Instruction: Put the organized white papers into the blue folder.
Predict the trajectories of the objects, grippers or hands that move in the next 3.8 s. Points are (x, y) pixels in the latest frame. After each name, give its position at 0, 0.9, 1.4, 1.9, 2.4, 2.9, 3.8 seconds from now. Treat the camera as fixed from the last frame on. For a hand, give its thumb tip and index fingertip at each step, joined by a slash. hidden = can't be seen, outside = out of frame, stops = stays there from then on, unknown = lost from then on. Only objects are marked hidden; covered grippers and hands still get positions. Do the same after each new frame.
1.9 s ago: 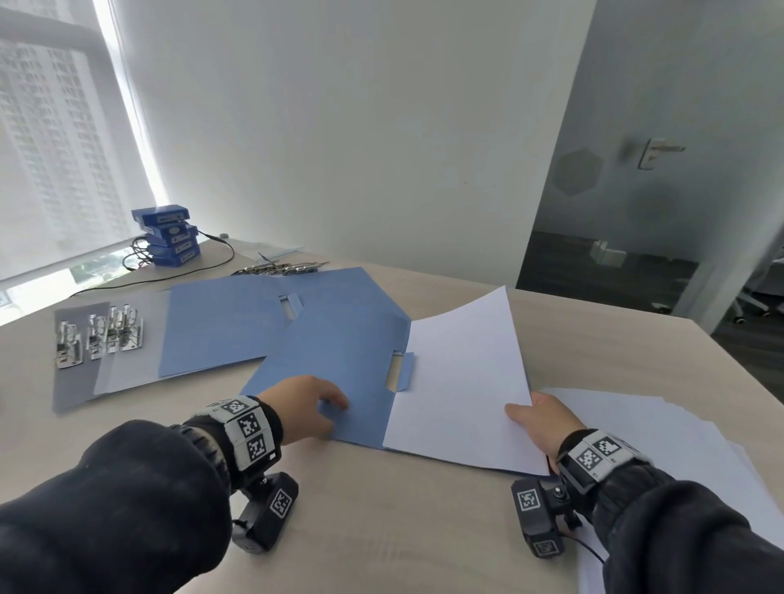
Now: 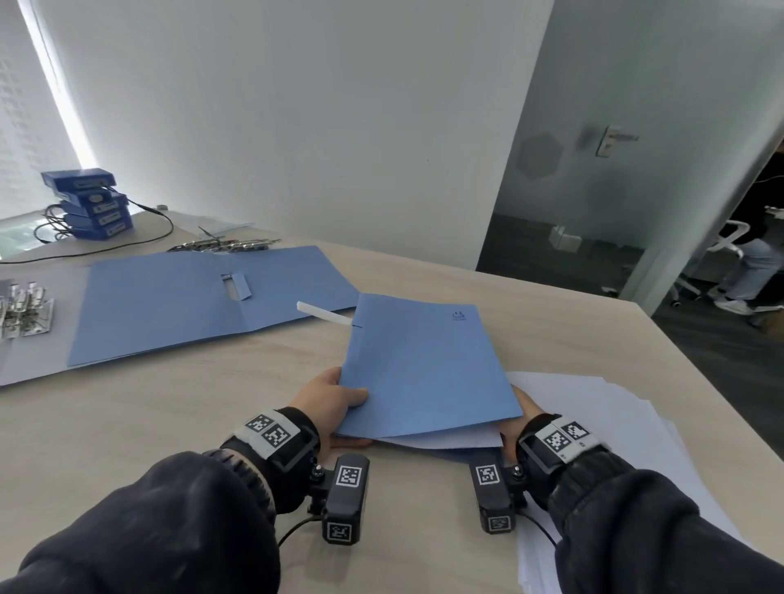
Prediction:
blue folder with white clip: (423, 367) (414, 346) (434, 308) (431, 329) (433, 337) (425, 351) (415, 373)
left hand: (363, 395)/(365, 376) (335, 395)/(343, 346) (341, 383)/(342, 350) (340, 401)/(343, 374) (344, 398)/(340, 377) (319, 304)/(305, 296) (329, 330)/(347, 335)
right hand: (470, 391)/(463, 390) (464, 380)/(445, 372) (471, 370)/(461, 354) (464, 401)/(456, 378) (467, 387)/(464, 376) (475, 387)/(469, 375) (460, 404)/(454, 390)

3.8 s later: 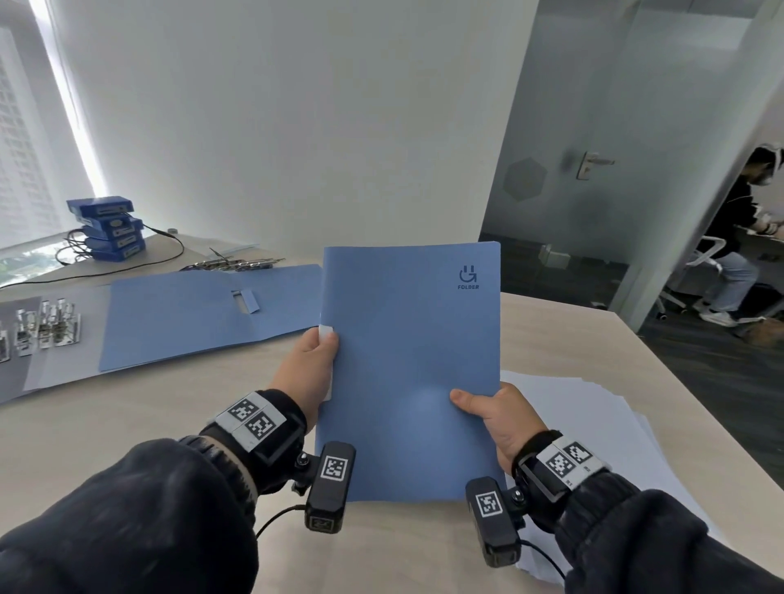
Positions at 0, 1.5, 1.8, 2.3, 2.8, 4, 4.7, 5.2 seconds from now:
blue folder with white clip: (410, 371) (454, 328) stops
sheaf of white papers: hidden hidden (551, 464) (576, 476) (558, 469) (607, 374) (644, 393) (645, 397)
left hand: (335, 332)/(351, 337) (391, 363)/(392, 345) (469, 421)/(478, 416) (498, 448)/(504, 439) (494, 449)/(473, 428) (536, 404)/(536, 370) (589, 347)/(549, 252) (579, 330)/(542, 235)
right hand: (450, 396)/(445, 384) (491, 362)/(487, 357) (570, 389)/(562, 390) (644, 456)/(636, 458) (642, 455)/(630, 458) (665, 413)/(666, 383) (744, 350)/(708, 329) (744, 335)/(711, 323)

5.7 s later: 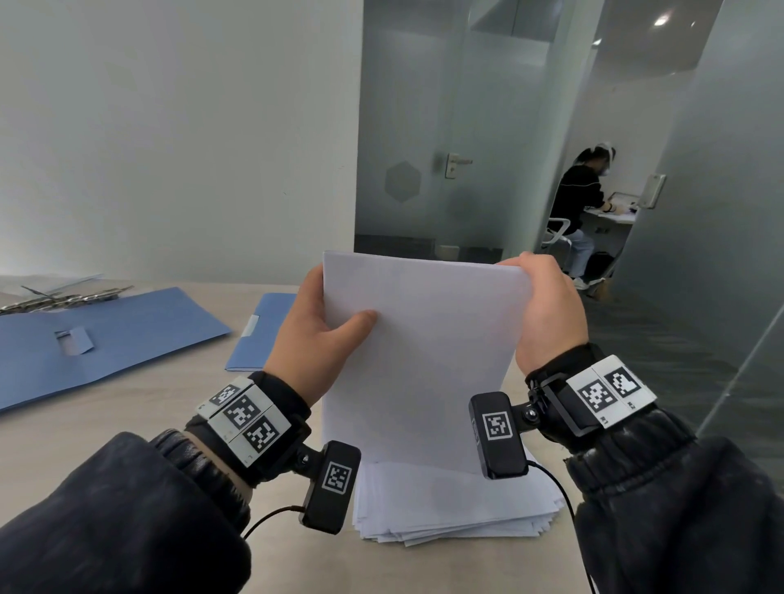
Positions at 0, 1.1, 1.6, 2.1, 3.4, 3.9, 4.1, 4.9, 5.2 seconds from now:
blue folder with white clip: (91, 342) (91, 342) (91, 342) (91, 342) outside outside outside (72, 389) (77, 388)
sheaf of white papers: (419, 361) (424, 357) (328, 330) (241, 324) (244, 328) (243, 329) (244, 305) (278, 386) (280, 384)
left hand: (370, 313)/(357, 272) (382, 398)/(376, 379) (302, 387)/(305, 382) (116, 373)/(135, 377) (54, 370)/(61, 379) (44, 411)/(41, 399) (49, 432)/(51, 414) (160, 460)/(181, 428) (161, 458)/(181, 424)
right hand: (519, 258)/(500, 279) (453, 389)/(450, 369) (387, 376)/(380, 370) (285, 363)/(286, 374) (279, 367)/(278, 371) (278, 368)/(279, 375) (283, 351)/(284, 360) (322, 413)/(320, 421) (321, 410)/(322, 419)

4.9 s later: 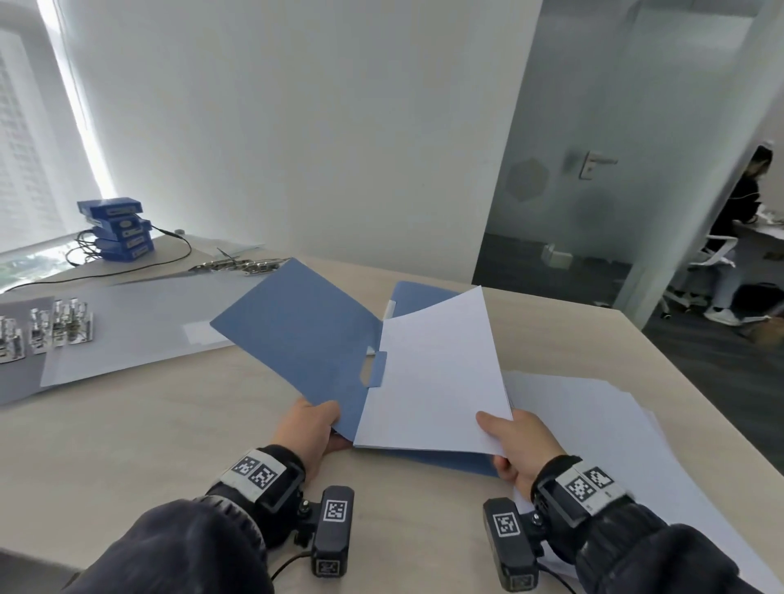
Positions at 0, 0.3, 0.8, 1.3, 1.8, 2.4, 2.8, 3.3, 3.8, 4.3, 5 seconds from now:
blue folder with white clip: (337, 355) (336, 355) (339, 352) (353, 340) (442, 385) (424, 351) (445, 358) (420, 378) (418, 367) (420, 373) (418, 379)
sheaf of white papers: (435, 377) (435, 375) (433, 377) (432, 380) (452, 449) hidden hidden hidden hidden hidden hidden
left hand: (333, 423)/(352, 398) (334, 422)/(350, 394) (333, 422)/(353, 394) (337, 416)/(369, 392) (389, 408)/(389, 407) (368, 406)/(368, 378) (373, 400)/(372, 387) (342, 337)/(324, 359) (350, 350)/(358, 357) (339, 351)/(319, 374) (345, 368)/(355, 369)
right hand: (478, 414)/(475, 422) (475, 411)/(475, 420) (474, 411)/(474, 419) (473, 413)/(472, 419) (486, 428)/(486, 424) (501, 370)/(493, 376) (488, 399)/(479, 387) (478, 415)/(469, 396) stops

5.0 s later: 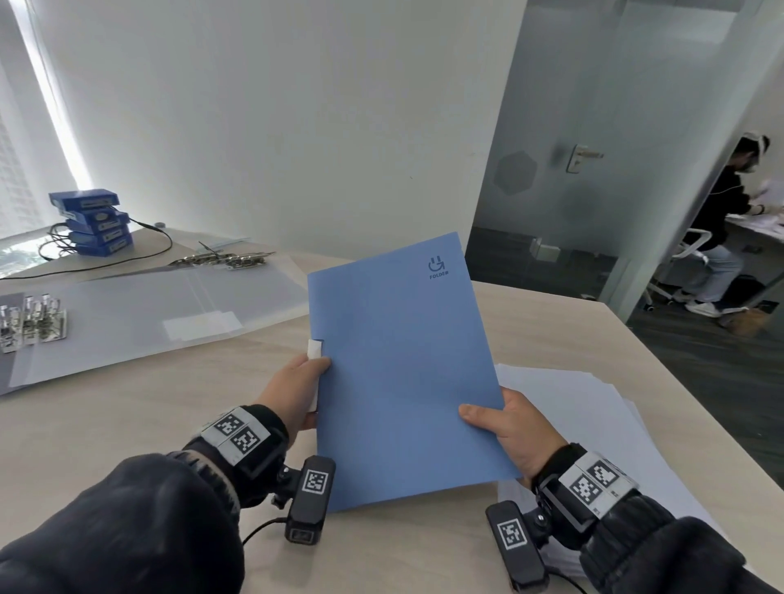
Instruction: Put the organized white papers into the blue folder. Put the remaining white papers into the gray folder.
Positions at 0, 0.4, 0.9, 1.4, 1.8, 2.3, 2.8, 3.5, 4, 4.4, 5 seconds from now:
blue folder with white clip: (402, 374) (415, 360) (430, 348) (418, 311) (421, 306) (436, 317) stops
sheaf of white papers: hidden hidden hidden hidden hidden (567, 466) (567, 466) (548, 460) (545, 457) (521, 436) (518, 440)
left hand: (328, 364)/(339, 364) (358, 393)/(362, 370) (369, 370)/(369, 355) (369, 337)/(362, 317) (379, 339)/(371, 325) (431, 384)/(436, 390) (508, 439)/(504, 425) (497, 434)/(494, 429) (492, 436)/(487, 445) (472, 420)/(471, 420) (474, 421)/(474, 420)
right hand: (461, 407)/(449, 392) (462, 393)/(455, 381) (486, 370)/(483, 365) (474, 348)/(473, 338) (473, 332)/(470, 326) (593, 394)/(585, 393) (668, 459)/(656, 454) (644, 457)/(632, 451) (637, 452)/(630, 454) (629, 451)/(631, 443) (618, 468)/(632, 434)

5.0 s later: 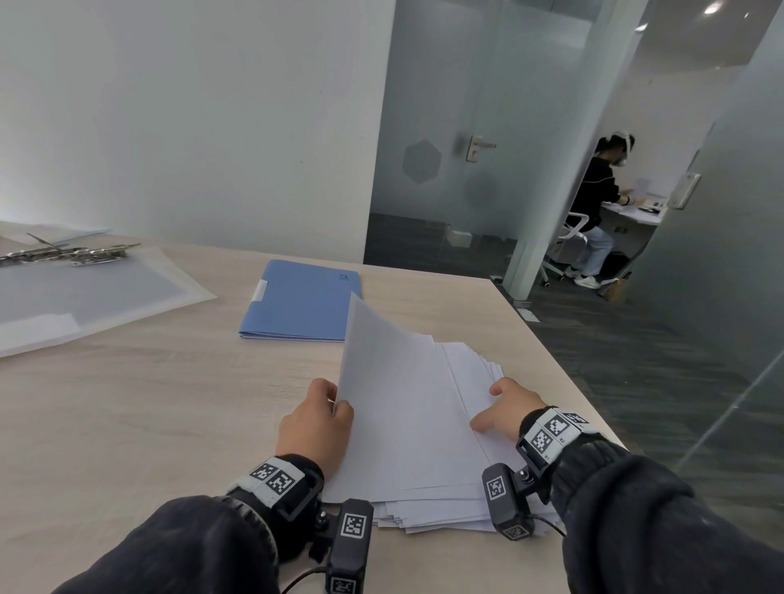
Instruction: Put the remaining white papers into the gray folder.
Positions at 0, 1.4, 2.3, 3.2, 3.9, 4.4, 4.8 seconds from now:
sheaf of white papers: (398, 414) (370, 377) (295, 328) (216, 336) (224, 331) (223, 310) (261, 263)
translucent gray folder with metal clip: (81, 294) (81, 294) (81, 294) (81, 294) outside outside outside
left hand: (338, 401)/(338, 399) (305, 399)/(312, 384) (193, 377)/(208, 347) (147, 366)/(154, 377) outside outside (102, 354)/(110, 372)
right hand: (475, 425)/(492, 393) (420, 396)/(418, 378) (309, 370)/(309, 360) (254, 375)/(248, 372) (241, 364)/(236, 362) (240, 358)/(236, 357) (283, 326)/(279, 323)

